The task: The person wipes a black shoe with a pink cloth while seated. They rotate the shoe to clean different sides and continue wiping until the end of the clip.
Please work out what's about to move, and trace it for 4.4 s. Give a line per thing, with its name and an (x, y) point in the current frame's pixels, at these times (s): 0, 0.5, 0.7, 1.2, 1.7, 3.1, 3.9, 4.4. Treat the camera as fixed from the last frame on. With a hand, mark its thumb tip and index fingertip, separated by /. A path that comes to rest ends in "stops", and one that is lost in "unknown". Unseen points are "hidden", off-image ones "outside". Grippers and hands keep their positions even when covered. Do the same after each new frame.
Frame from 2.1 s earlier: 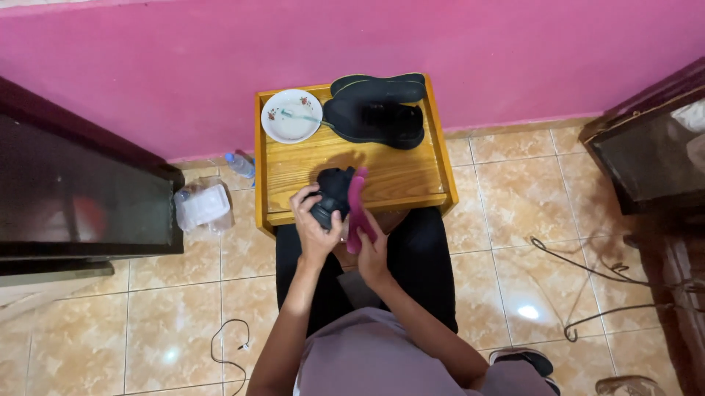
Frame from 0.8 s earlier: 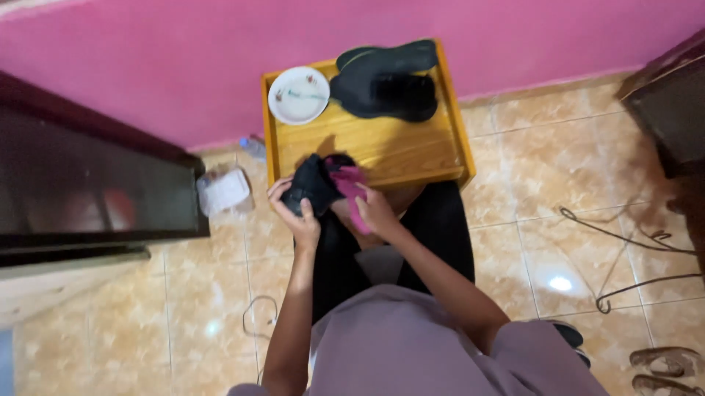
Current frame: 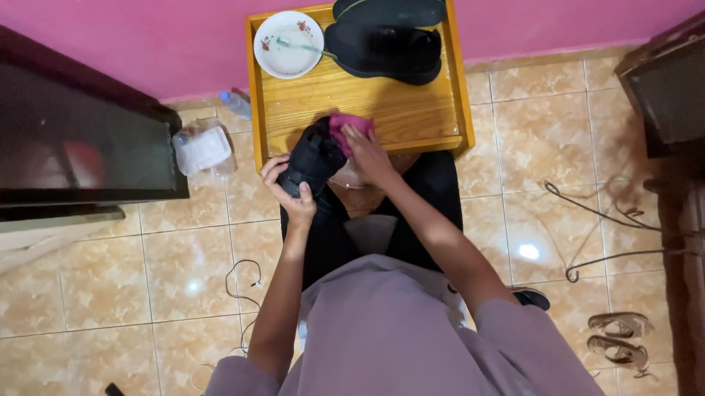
black shoe: (312, 158) (309, 164) (308, 167) (318, 157) (335, 142) (338, 134) (342, 145) (314, 142)
pink cloth: (349, 130) (342, 125) (343, 124) (349, 107) (374, 174) (370, 132) (365, 132) (355, 132)
left hand: (306, 183)/(286, 165) (299, 191)/(278, 174) (300, 192)/(280, 175) (306, 189)/(285, 172) (344, 160)/(317, 138) (342, 109)/(342, 94) (349, 119)/(350, 103) (302, 120)/(303, 106)
right hand: (351, 156)/(340, 127) (340, 147)/(328, 133) (332, 148)/(315, 130) (342, 123)/(330, 107) (386, 161)/(396, 154) (376, 150)/(372, 115) (373, 154)/(354, 131) (366, 153)/(352, 123)

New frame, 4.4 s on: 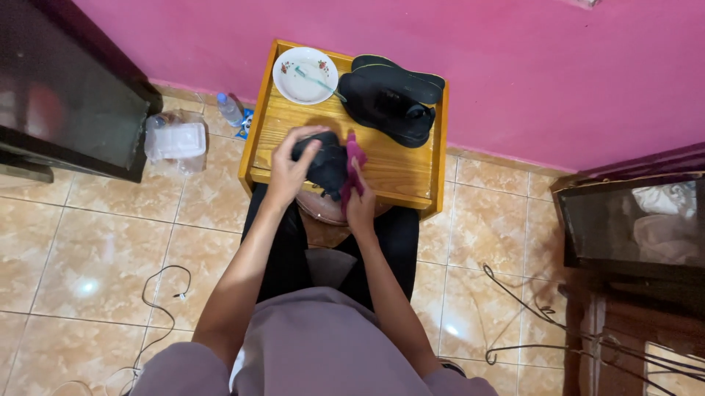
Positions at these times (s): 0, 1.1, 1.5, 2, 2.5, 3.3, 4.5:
black shoe: (324, 162) (296, 167) (302, 165) (300, 157) (306, 156) (331, 145) (282, 177)
pink cloth: (352, 167) (352, 162) (359, 167) (328, 176) (324, 199) (372, 199) (343, 169)
left hand: (320, 140)/(325, 128) (252, 150)/(266, 145) (254, 150)/(268, 143) (255, 139)/(265, 120) (290, 163)/(279, 136) (317, 146)/(306, 125) (229, 180)/(241, 166)
right hand: (356, 189)/(352, 159) (344, 187)/(337, 156) (347, 185)/(351, 156) (309, 189)/(310, 169) (335, 207)/(338, 197) (392, 201)/(394, 197) (333, 200)/(327, 168)

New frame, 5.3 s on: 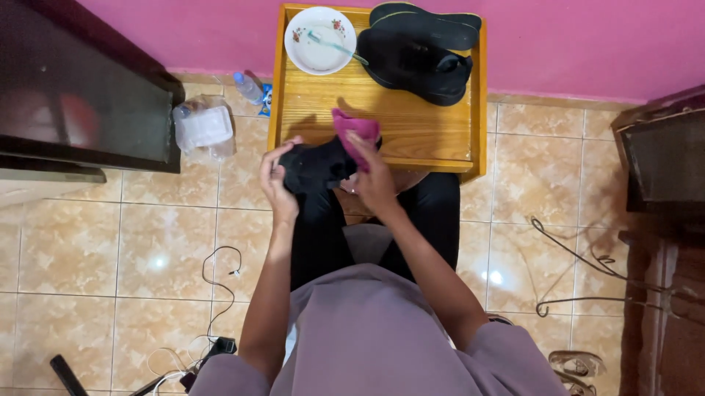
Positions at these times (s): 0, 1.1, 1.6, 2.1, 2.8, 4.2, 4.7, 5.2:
black shoe: (317, 166) (358, 178) (365, 182) (364, 179) (332, 147) (326, 166) (340, 169) (366, 156)
pink cloth: (357, 135) (389, 162) (385, 152) (377, 142) (362, 164) (375, 159) (384, 176) (394, 170)
left hand: (278, 163)/(293, 143) (340, 166)/(359, 148) (352, 168)/(367, 146) (343, 162)/(358, 148) (286, 144)/(300, 128) (284, 175)/(288, 165) (322, 183)/(309, 159) (376, 174)/(370, 144)
right hand: (360, 172)/(345, 136) (398, 169)/(385, 155) (398, 174)/(380, 158) (385, 163)/(371, 146) (367, 175)/(358, 156) (362, 178)/(362, 161) (396, 179)/(396, 173) (395, 206)/(386, 175)

